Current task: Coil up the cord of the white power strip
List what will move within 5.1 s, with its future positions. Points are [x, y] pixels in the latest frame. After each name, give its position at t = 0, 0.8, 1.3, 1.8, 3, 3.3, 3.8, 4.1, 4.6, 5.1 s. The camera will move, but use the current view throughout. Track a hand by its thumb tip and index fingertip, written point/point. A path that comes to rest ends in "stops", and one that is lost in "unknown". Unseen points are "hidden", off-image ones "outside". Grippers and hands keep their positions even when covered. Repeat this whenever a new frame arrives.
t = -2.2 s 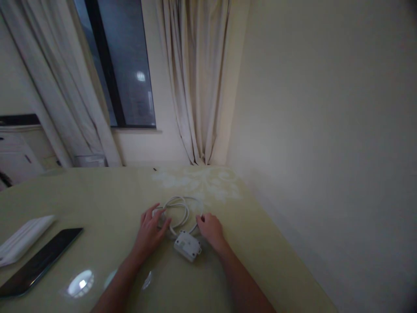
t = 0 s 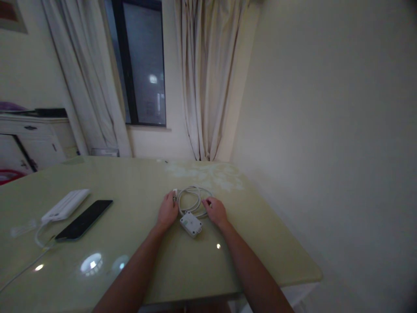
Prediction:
white power strip with cord: [191, 224] [190, 225] [193, 227] [171, 199] [135, 212] [134, 211] [158, 210] [181, 204] [177, 201] [181, 206]
left hand: [174, 201]/[176, 192] [177, 201]/[179, 192] [193, 205]/[195, 199] [177, 211]/[181, 204] [192, 204]/[196, 195] [158, 202]/[150, 200] [185, 208]/[184, 207] [185, 204]/[180, 196] [182, 199]/[178, 195] [185, 208]/[186, 201]
right hand: [203, 200]/[203, 205] [206, 199]/[205, 201] [212, 195]/[210, 196] [210, 195]/[209, 195] [188, 218]/[183, 206] [201, 201]/[200, 192] [204, 197]/[203, 191] [209, 197]/[209, 192] [210, 196]/[213, 192] [212, 194]/[211, 193]

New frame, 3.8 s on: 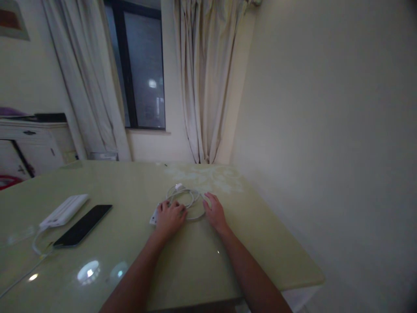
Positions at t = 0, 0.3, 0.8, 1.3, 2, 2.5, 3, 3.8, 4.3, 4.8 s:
white power strip with cord: [159, 214] [181, 207] [178, 204] [182, 209] [187, 205] [186, 208] [185, 208] [222, 179] [224, 181] [214, 180]
left hand: [186, 211]/[184, 210] [186, 208]/[181, 199] [183, 203]/[179, 199] [186, 211]/[186, 204] [193, 207]/[185, 197] [190, 209]/[186, 200] [190, 206]/[185, 197] [175, 204]/[174, 191] [168, 207]/[167, 198] [171, 199]/[167, 195]
right hand: [205, 200]/[204, 194] [210, 199]/[209, 195] [211, 199]/[213, 195] [213, 197]/[211, 196] [197, 205]/[192, 199] [201, 199]/[201, 187] [204, 198]/[206, 203] [233, 190]/[233, 197] [228, 190]/[230, 197] [223, 191]/[227, 201]

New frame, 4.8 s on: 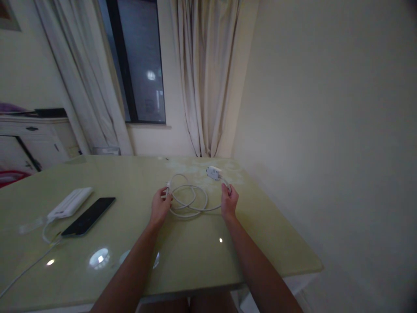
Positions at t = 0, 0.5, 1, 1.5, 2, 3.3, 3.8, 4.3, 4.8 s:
white power strip with cord: [214, 173] [204, 181] [219, 175] [230, 181] [243, 201] [219, 200] [213, 193] [219, 190] [214, 193]
left hand: [172, 192]/[168, 188] [164, 193]/[163, 191] [172, 197]/[170, 190] [187, 201]/[191, 199] [184, 196]/[188, 194] [183, 189]/[180, 196] [176, 186]/[173, 194] [176, 188]/[177, 190] [178, 189]/[178, 190]
right hand: [223, 184]/[227, 194] [220, 185]/[222, 195] [225, 184]/[227, 195] [223, 187]/[220, 188] [200, 197]/[201, 193] [201, 196]/[204, 193] [202, 200]/[205, 196] [212, 190]/[213, 189] [207, 194]/[210, 188]

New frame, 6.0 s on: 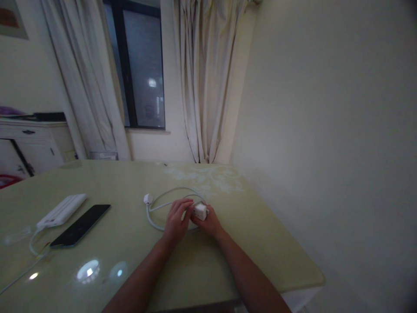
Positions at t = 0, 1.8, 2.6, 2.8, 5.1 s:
white power strip with cord: [201, 211] [197, 212] [188, 199] [194, 207] [225, 196]
left hand: [191, 208]/[193, 205] [192, 209]/[190, 206] [183, 203]/[181, 198] [188, 209]/[187, 204] [176, 198]/[174, 192]

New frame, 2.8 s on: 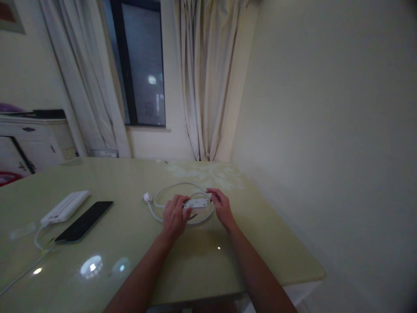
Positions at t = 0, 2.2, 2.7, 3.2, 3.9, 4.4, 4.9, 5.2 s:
white power strip with cord: [196, 203] [227, 194] [217, 195] [215, 201] [214, 200] [215, 202] [215, 202] [211, 203]
left hand: [190, 206]/[189, 201] [178, 195]/[175, 189] [175, 195]/[178, 190] [167, 195]/[171, 189] [163, 193]/[162, 186] [190, 215]/[185, 209] [184, 203]/[180, 205] [156, 190]/[158, 197]
right hand: [212, 195]/[207, 191] [226, 189]/[221, 193] [213, 196]/[213, 201] [210, 202]/[214, 208] [206, 197]/[208, 210] [234, 188]/[232, 199] [238, 186]/[234, 196] [214, 190]/[211, 198]

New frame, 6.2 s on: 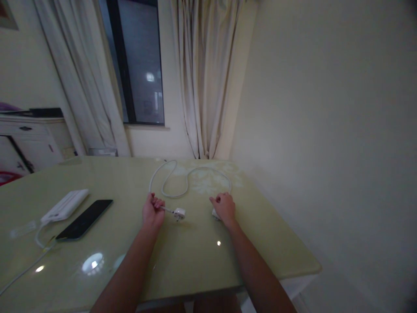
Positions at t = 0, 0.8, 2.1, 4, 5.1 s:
white power strip with cord: [216, 213] [216, 205] [205, 213] [289, 166] [230, 177]
left hand: [152, 193]/[152, 196] [166, 192]/[165, 190] [210, 220]/[210, 231] [75, 182]/[74, 184] [119, 171]/[122, 166]

